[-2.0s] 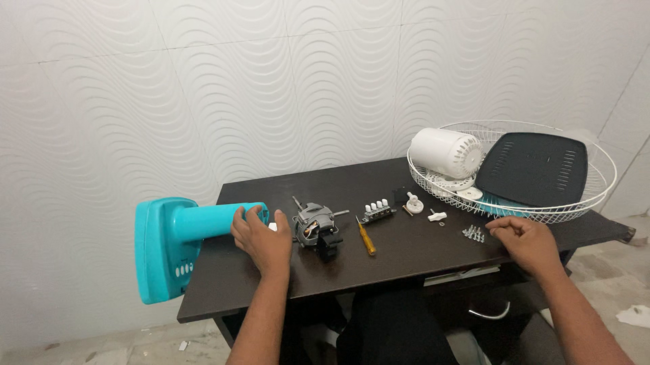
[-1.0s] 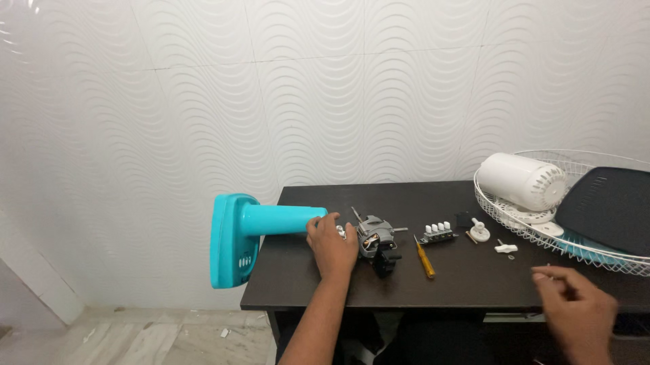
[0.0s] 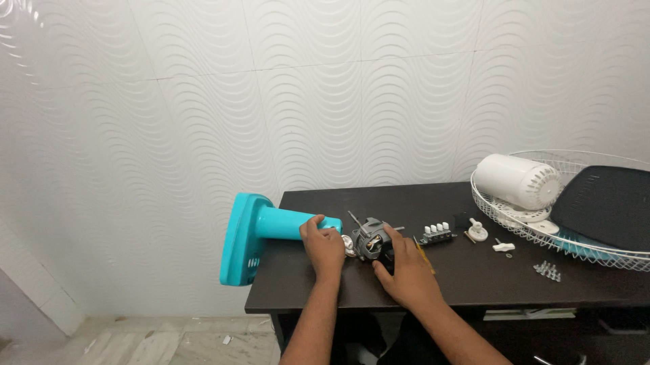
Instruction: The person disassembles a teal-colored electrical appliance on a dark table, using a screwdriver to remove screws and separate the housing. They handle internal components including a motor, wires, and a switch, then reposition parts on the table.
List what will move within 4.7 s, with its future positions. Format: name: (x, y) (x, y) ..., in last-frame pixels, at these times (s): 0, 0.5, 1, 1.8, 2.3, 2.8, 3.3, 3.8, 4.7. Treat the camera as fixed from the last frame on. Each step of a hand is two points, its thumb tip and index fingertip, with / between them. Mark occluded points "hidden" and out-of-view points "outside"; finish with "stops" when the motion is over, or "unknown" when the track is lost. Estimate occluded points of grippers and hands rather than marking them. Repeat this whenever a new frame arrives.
teal fan base with stand: (264, 228) (264, 228) (272, 214) stops
white plastic neck joint: (347, 245) (347, 245) (344, 233) (345, 227) (332, 229) stops
left hand: (330, 231)/(323, 217) (321, 231)/(299, 223) (334, 229)/(311, 217) (355, 219)/(348, 210) (379, 230)/(367, 214) stops
right hand: (376, 265)/(389, 225) (376, 264)/(389, 224) (375, 264)/(390, 223) (368, 272)/(389, 225) (482, 271)/(488, 265) (577, 275)/(570, 265) stops

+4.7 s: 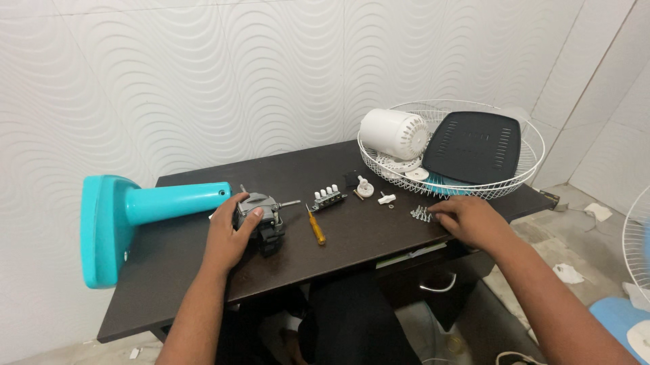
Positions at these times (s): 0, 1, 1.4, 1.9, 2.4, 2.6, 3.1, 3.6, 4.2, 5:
left hand: (259, 211)/(247, 196) (257, 210)/(247, 197) (251, 213)/(247, 192) (258, 236)/(254, 196) (263, 238)/(256, 196) stops
right hand: (439, 219)/(432, 210) (446, 221)/(449, 219) (395, 233)/(398, 228) (263, 233)/(265, 224) (270, 227)/(278, 221) (271, 225)/(277, 218) (271, 227)/(277, 222) (273, 226)/(280, 223) (274, 222)/(279, 221) (276, 220)/(281, 221)

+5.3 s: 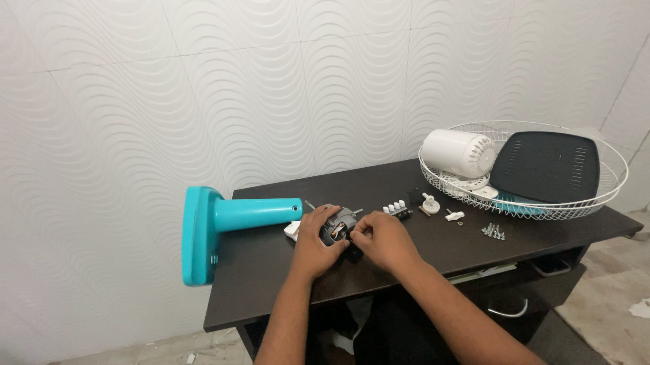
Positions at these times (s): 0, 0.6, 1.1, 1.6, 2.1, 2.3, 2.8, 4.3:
left hand: (347, 246)/(338, 209) (346, 247)/(340, 213) (345, 247)/(340, 214) (345, 246)/(340, 214) (344, 236)/(341, 214) stops
right hand: (354, 236)/(361, 236) (354, 234)/(359, 234) (355, 235)/(357, 233) (352, 234)/(358, 233) (355, 234)/(358, 234) (368, 234)/(370, 234) (446, 263)/(446, 255) (408, 292)/(399, 253)

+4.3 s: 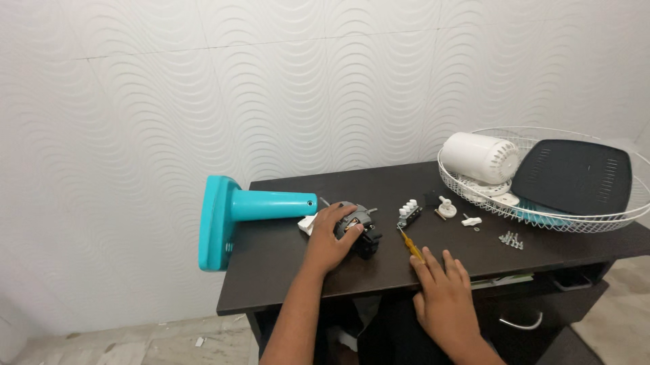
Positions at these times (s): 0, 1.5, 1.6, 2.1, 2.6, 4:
yellow screwdriver: (411, 246) (417, 253) (417, 253) (417, 253) (417, 253) (397, 247)
right hand: (421, 294)/(414, 254) (424, 290)/(419, 262) (424, 289)/(419, 262) (424, 291)/(420, 263) (428, 293)/(420, 263) (400, 256)/(402, 241)

